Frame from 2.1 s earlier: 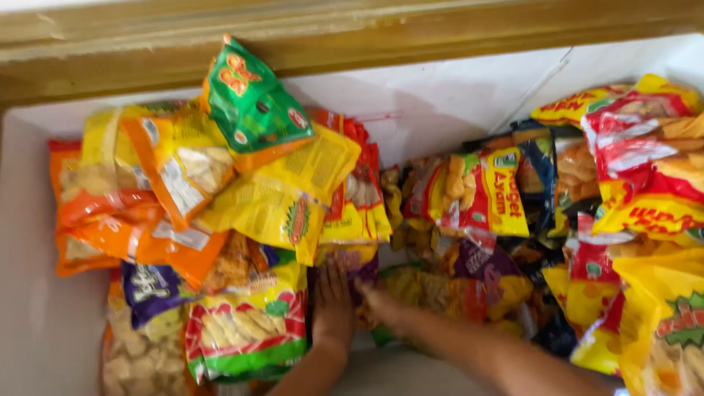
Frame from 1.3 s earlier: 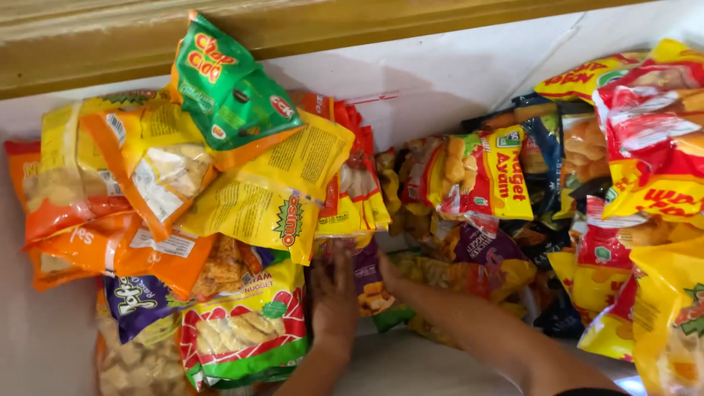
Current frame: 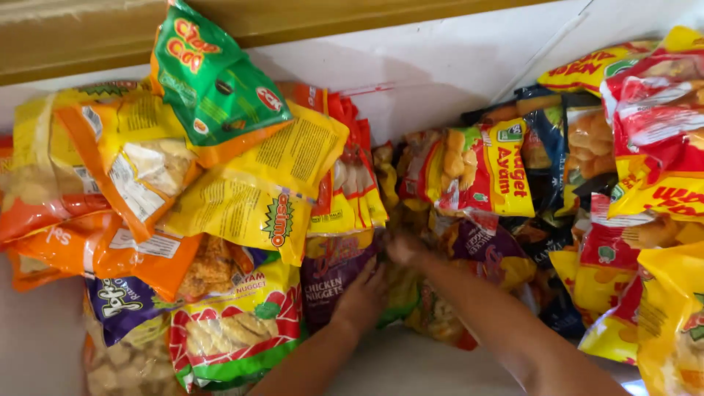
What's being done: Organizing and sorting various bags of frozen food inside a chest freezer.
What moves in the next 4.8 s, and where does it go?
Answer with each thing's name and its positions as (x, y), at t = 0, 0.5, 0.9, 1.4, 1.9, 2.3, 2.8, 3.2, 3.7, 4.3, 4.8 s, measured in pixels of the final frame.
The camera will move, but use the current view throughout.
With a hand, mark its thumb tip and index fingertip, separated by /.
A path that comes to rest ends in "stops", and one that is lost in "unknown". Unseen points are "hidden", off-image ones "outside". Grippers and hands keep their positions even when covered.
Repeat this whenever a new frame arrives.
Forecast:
purple and yellow chicken nuggets bag: (336, 277) (334, 275) (334, 275) (331, 279) (332, 276) (343, 268) (337, 257) (337, 264) (341, 258) (333, 257) (319, 262)
green and yellow frozen food bag: (400, 295) (398, 293) (414, 266) (444, 269) (448, 192) (452, 131) (398, 149) stops
purple and yellow chicken nuggets bag: hidden hidden hidden hidden hidden hidden hidden (391, 295) (396, 299) (402, 263) (427, 267)
left hand: (377, 311)/(389, 289) (376, 308)/(382, 293) (375, 306)/(377, 294) (377, 309)/(381, 293) (378, 304)/(380, 290) (378, 310)/(388, 282) (374, 301)/(384, 280) (372, 301)/(383, 281) (370, 293)/(379, 272) (372, 294)/(377, 269) (359, 222)/(381, 233)
right hand: (384, 239)/(392, 248) (402, 295)/(390, 258) (422, 268)/(420, 263) (448, 240)/(451, 238) (487, 160)/(485, 167) (460, 147)/(488, 123) (383, 267)/(380, 255) (386, 285)/(380, 270) (415, 281)/(401, 268) (423, 255)/(420, 241) (468, 226)/(460, 215)

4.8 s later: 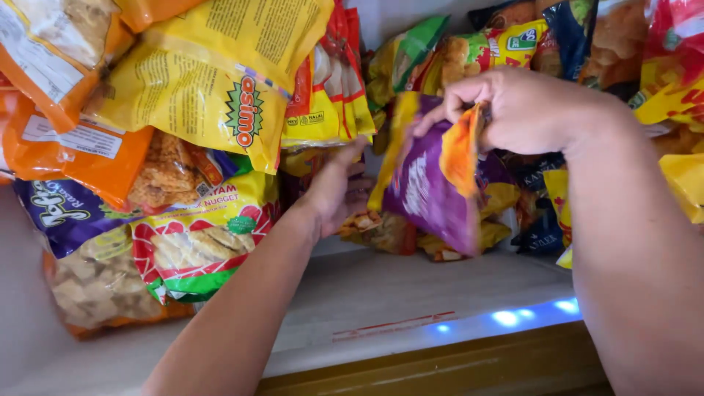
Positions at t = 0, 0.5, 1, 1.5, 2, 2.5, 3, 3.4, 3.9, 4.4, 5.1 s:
purple and yellow chicken nuggets bag: (308, 178) (308, 178) (329, 180) (340, 188) (336, 186) (339, 187) (339, 189) (341, 187) (332, 178) (333, 177) (310, 183)
purple and yellow chicken nuggets bag: (435, 176) (399, 186) (449, 234) (334, 258) (326, 253) (326, 254) (320, 263) (318, 258) (339, 251) (339, 251) hidden
purple and yellow chicken nuggets bag: (495, 181) (495, 181) (495, 181) (495, 181) (495, 181) (495, 181) (495, 181) (495, 181) (495, 181) (490, 189) (436, 188)
left hand: (352, 141)/(376, 158) (380, 174)/(379, 171) (369, 223)/(357, 198) (335, 208)/(348, 200) (336, 204)/(344, 199) (337, 203)/(346, 197) (337, 205)/(341, 196) (330, 201)/(345, 188) (357, 205)/(356, 195) (360, 211)/(360, 197) (382, 182)/(382, 171)
right hand: (482, 147)/(474, 131) (434, 178)/(404, 134) (457, 229)/(443, 207) (354, 271)/(350, 254) (336, 260)/(334, 261) (336, 271)/(327, 261) (316, 276)/(307, 264) (322, 274)/(319, 266) (405, 214)/(405, 206) (443, 174)/(445, 162) (436, 140)/(425, 138)

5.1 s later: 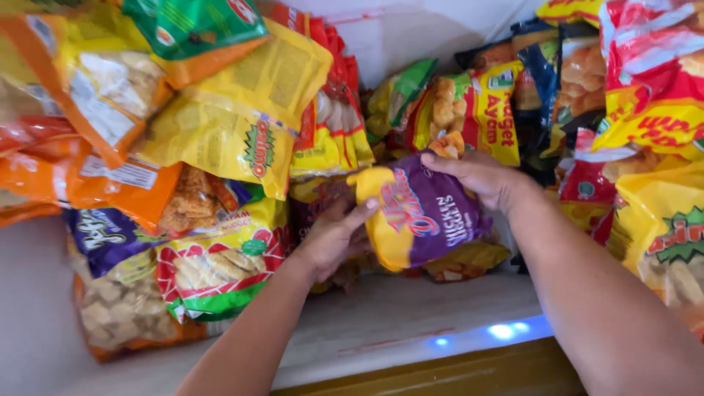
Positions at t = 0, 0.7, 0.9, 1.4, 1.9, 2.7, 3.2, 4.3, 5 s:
purple and yellow chicken nuggets bag: (319, 201) (319, 201) (319, 201) (319, 201) (319, 201) (319, 201) hidden hidden (338, 209)
purple and yellow chicken nuggets bag: (424, 211) (414, 239) (405, 251) (395, 276) (387, 273) (384, 267) (361, 256) (367, 253) (331, 289)
left hand: (379, 206)/(379, 196) (381, 220)/(383, 211) (374, 213)/(387, 209) (370, 213)/(373, 227) (391, 226)/(370, 198) (404, 233)/(391, 192) (394, 233)/(378, 189) (383, 247)/(356, 175) (333, 237)/(345, 212)
right hand: (426, 168)/(417, 166) (424, 187)/(420, 189) (416, 191)/(408, 189) (380, 240)/(377, 183) (419, 237)/(409, 224) (435, 201)/(440, 141) (411, 208)/(408, 190) (426, 237)/(416, 180) (359, 283)/(350, 273)

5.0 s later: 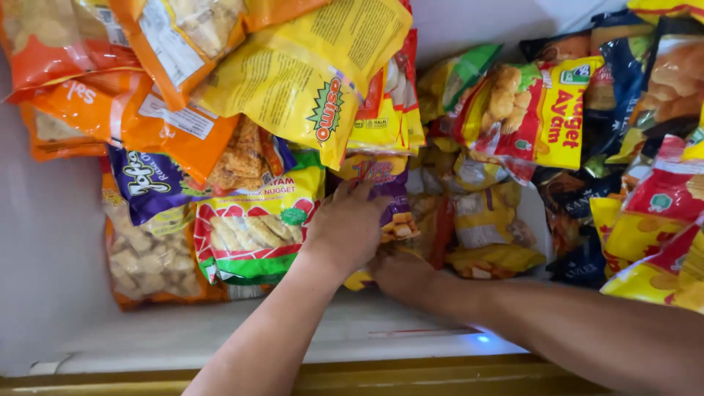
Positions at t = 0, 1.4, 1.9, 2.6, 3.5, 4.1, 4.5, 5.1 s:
purple and yellow chicken nuggets bag: (381, 194) (373, 190) (381, 191) (385, 189) (374, 185) (378, 182) stops
orange-edged clear frozen food bag: (432, 228) (432, 228) (432, 228) (434, 215) (443, 227) (453, 165) (448, 168) (448, 168)
purple and yellow chicken nuggets bag: (486, 217) (486, 217) (486, 217) (486, 217) (486, 217) (486, 217) (486, 217) (497, 200)
left hand: (372, 222)/(386, 198) (375, 230)/(374, 191) (371, 229)/(372, 189) (377, 231)/(375, 183) (399, 247)/(411, 201) (394, 246)/(403, 203) stops
right hand: (382, 273)/(373, 261) (335, 271)/(330, 263) (360, 277)/(351, 269) (417, 263)/(402, 249) (449, 195)/(451, 181) (450, 164)/(451, 155) (436, 255)/(429, 245) (453, 234)/(445, 208)

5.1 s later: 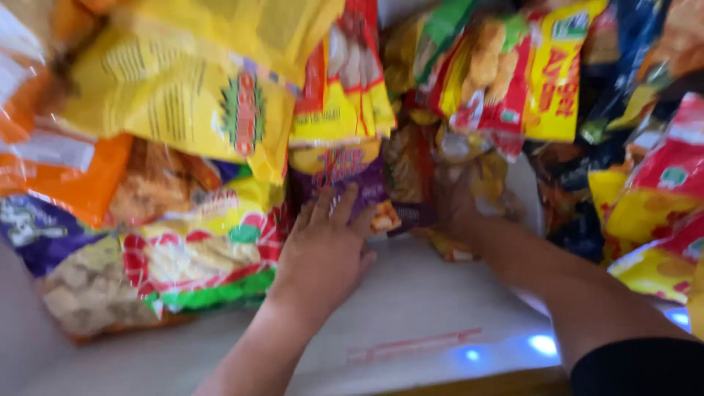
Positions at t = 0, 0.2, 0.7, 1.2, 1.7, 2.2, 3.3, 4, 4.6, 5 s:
purple and yellow chicken nuggets bag: (343, 184) (338, 184) (335, 197) (292, 219) hidden hidden hidden hidden hidden hidden
purple and yellow chicken nuggets bag: (482, 187) (478, 182) (473, 236) hidden hidden hidden hidden hidden outside hidden
left hand: (370, 259)/(370, 204) (370, 258)/(369, 203) (387, 256)/(363, 198) (431, 265)/(414, 204) (414, 258)/(401, 213) (425, 274)/(421, 218) (399, 246)/(398, 201) (345, 192)/(325, 175) (349, 231)/(312, 216) (383, 247)/(342, 197)
right hand: (442, 214)/(430, 185) (446, 208)/(436, 189) (471, 180)/(455, 163) (507, 170)/(461, 164) (468, 258)/(455, 202) (501, 193)/(474, 160) (479, 252)/(447, 188) (496, 229)/(480, 206) (437, 239)/(424, 220) (425, 215)/(399, 222)

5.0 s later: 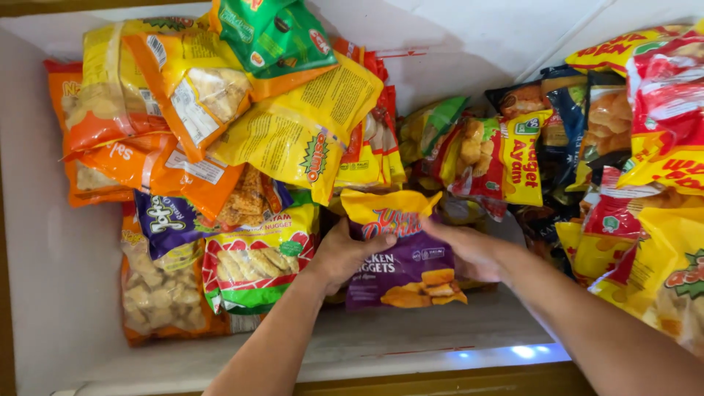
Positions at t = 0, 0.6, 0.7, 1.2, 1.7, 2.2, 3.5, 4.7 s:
purple and yellow chicken nuggets bag: (398, 251) (377, 243) (374, 235) (370, 238) (366, 237) (369, 239) (374, 237) (369, 227)
left hand: (394, 239)/(365, 211) (372, 243)/(325, 207) (382, 254)/(329, 213) (371, 275)/(355, 214) (384, 273)/(346, 210) (375, 273)/(355, 207) (380, 271)/(360, 200) (375, 271)/(378, 207)
right hand: (423, 225)/(404, 236) (396, 235)/(387, 227) (390, 226)/(389, 223) (379, 213)/(394, 202) (390, 210)/(357, 216) (383, 219)/(356, 228) (405, 208)/(380, 226) (434, 235)/(437, 236)

